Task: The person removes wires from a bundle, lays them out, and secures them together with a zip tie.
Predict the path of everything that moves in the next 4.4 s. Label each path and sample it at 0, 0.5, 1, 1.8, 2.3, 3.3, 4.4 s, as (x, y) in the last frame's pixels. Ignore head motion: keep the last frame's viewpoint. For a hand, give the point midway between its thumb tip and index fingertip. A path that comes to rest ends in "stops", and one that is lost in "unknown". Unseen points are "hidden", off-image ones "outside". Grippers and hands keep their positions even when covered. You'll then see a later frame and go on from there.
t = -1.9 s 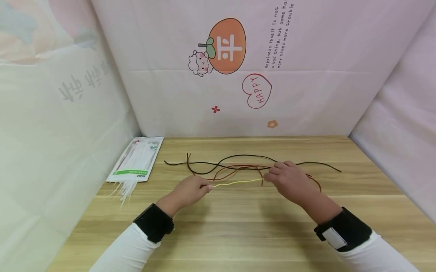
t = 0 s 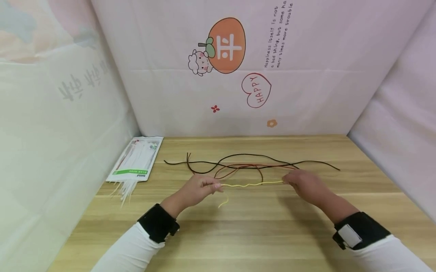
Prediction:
yellow wire: (248, 184) (248, 184) (241, 179) (241, 177) (240, 178) (236, 165) (234, 164)
left hand: (224, 190) (219, 194) (208, 189) (196, 173) (192, 187) (198, 165) (197, 166)
right hand: (289, 182) (291, 178) (288, 175) (295, 174) (296, 169) (278, 165) (273, 166)

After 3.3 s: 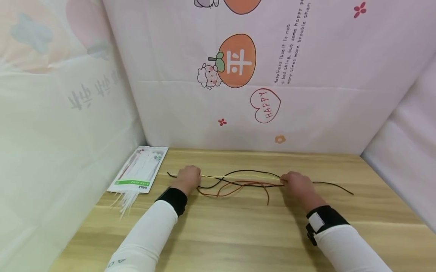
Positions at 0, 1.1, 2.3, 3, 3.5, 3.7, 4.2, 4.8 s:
white zip tie: hidden hidden hidden hidden hidden hidden (202, 170) (259, 180)
left hand: (202, 179) (202, 179) (126, 212) (120, 214) (121, 202) (125, 198) (179, 180) (232, 189)
right hand: (286, 182) (281, 183) (222, 204) (187, 218) (192, 216) (198, 214) (221, 198) (274, 178)

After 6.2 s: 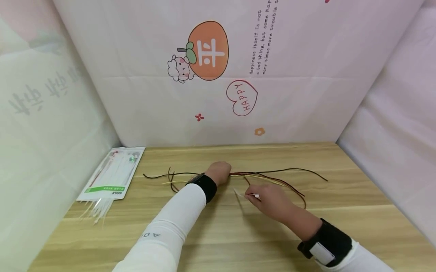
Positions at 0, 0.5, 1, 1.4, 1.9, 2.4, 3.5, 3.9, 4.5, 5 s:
yellow wire: (231, 176) (230, 175) (229, 177) (231, 178) (230, 177) (230, 177) (235, 188) stops
bunch of black and red wires: (233, 174) (232, 173) (232, 178) (233, 177) (232, 176) (232, 176) (236, 187) stops
white zip tie: (244, 196) (236, 190) (235, 186) (234, 188) (232, 188) (231, 188) (239, 185) stops
left hand: (229, 176) (230, 175) (229, 172) (236, 172) (230, 164) (232, 162) (244, 171) stops
right hand: (249, 198) (245, 197) (243, 199) (242, 198) (241, 198) (238, 195) (241, 168) stops

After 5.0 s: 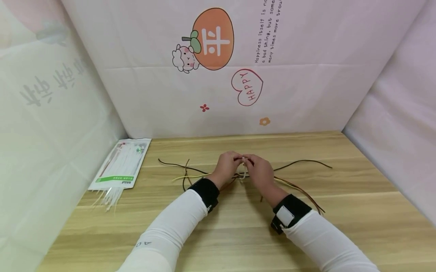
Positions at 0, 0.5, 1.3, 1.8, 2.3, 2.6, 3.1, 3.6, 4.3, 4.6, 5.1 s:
left hand: (248, 159) (247, 158) (250, 163) (249, 165) (249, 167) (248, 169) (247, 169) stops
right hand: (248, 157) (246, 160) (251, 164) (251, 163) (249, 167) (248, 168) (246, 169) (248, 169) (246, 172) (249, 168) (250, 171)

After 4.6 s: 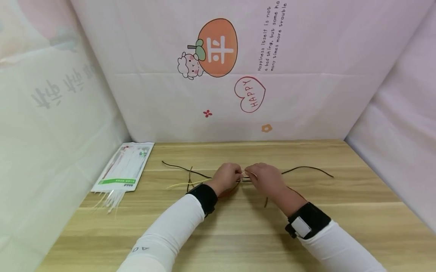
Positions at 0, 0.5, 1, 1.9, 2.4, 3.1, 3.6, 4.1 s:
yellow wire: (243, 178) (243, 176) (243, 176) (241, 178) (240, 178) (238, 181) stops
white zip tie: (245, 178) (247, 176) (247, 182) (251, 196) stops
left hand: (246, 176) (246, 176) (246, 178) (244, 179) (243, 179) (233, 187) (220, 190) (200, 189)
right hand: (251, 173) (252, 176) (256, 185) (249, 179) (247, 182) stops

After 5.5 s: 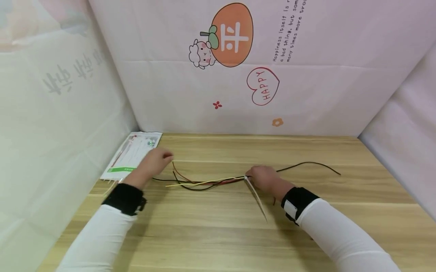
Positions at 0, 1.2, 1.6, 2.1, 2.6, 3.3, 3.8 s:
yellow wire: (240, 178) (245, 177) (245, 176) (249, 172) (250, 165) stops
bunch of black and red wires: (242, 178) (246, 176) (247, 176) (249, 169) (249, 165) stops
white zip tie: (255, 195) (246, 199) (245, 198) (245, 198) (248, 192) (245, 195) (246, 199)
right hand: (256, 180) (255, 177) (256, 177) (259, 169) (248, 177) (245, 183) (245, 183)

